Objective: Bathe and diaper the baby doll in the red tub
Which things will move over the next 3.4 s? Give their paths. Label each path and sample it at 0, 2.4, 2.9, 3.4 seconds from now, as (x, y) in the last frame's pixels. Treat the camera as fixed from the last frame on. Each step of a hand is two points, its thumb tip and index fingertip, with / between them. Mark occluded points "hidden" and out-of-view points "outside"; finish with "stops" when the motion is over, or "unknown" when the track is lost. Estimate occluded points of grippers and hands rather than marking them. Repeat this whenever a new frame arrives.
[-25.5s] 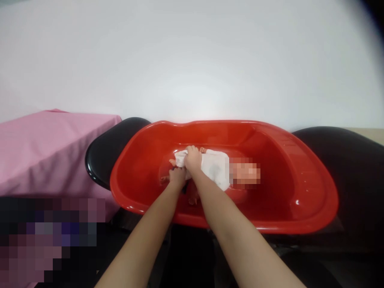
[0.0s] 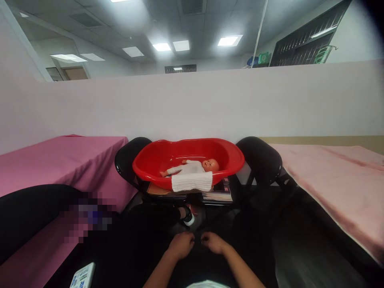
baby doll with white body: (192, 168) (192, 172) (191, 169) (192, 155)
left hand: (192, 244)/(195, 243) (177, 181)/(179, 175) (179, 177)/(181, 173) (179, 163)/(180, 158)
right hand: (204, 245)/(201, 244) (210, 151)/(206, 155) (206, 150)/(200, 153) (215, 138)/(205, 139)

